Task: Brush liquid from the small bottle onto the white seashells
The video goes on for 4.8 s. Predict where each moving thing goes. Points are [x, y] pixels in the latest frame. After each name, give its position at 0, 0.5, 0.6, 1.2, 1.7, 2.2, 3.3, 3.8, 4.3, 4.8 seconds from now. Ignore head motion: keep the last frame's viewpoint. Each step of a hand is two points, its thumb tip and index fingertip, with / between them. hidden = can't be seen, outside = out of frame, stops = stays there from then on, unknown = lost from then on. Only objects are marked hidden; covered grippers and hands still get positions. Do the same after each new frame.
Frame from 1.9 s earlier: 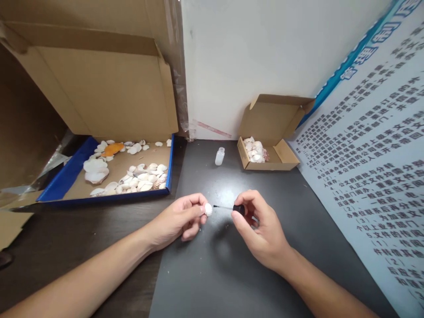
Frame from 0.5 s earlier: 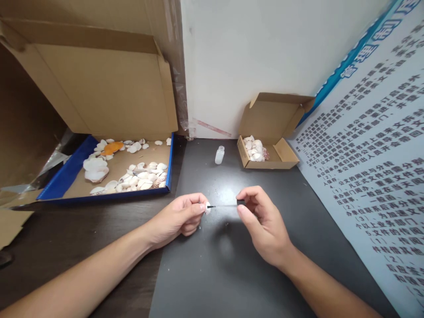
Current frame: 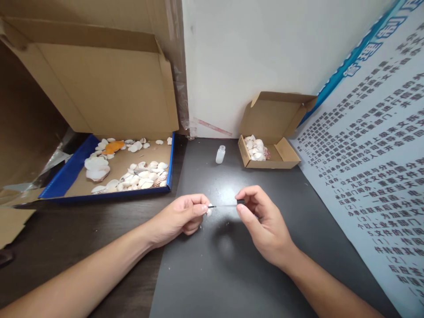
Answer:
small white seashell: [209, 209] [207, 209] [206, 206] [207, 205] stops
left hand: [211, 207]/[205, 215] [211, 205]/[204, 213] [211, 205]/[204, 212] [211, 203]/[206, 210] [210, 204]/[203, 209] [209, 203]/[199, 209] [208, 201]/[197, 207] [207, 201]/[197, 208] [206, 201]/[196, 208] [207, 202]/[203, 209]
right hand: [237, 206]/[237, 203] [236, 209]/[236, 206] [235, 211]/[236, 207] [234, 211]/[234, 205] [232, 213]/[231, 204] [234, 213]/[232, 206] [233, 209]/[236, 205] [233, 210]/[239, 207] [231, 212]/[238, 210] [231, 208]/[235, 206]

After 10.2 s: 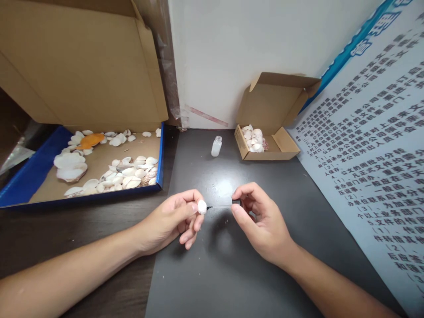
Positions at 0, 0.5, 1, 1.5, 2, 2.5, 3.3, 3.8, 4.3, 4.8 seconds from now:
left hand: [206, 203]/[201, 212] [206, 203]/[199, 211] [206, 204]/[194, 211] [205, 202]/[193, 212] [204, 203]/[193, 211] [203, 202]/[194, 210] [204, 202]/[193, 210] [204, 201]/[192, 209] [205, 203]/[194, 210] [206, 204]/[199, 212]

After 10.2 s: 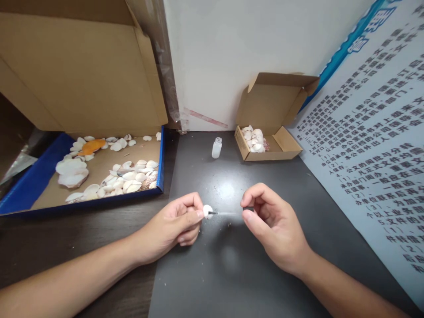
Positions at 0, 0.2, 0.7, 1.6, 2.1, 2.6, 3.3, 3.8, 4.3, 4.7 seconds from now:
right hand: [238, 212]/[242, 212] [239, 211]/[243, 209] [237, 214]/[241, 213] [238, 216]/[241, 216] [236, 217]/[235, 217] [236, 216]/[235, 220] [236, 211]/[234, 214] stops

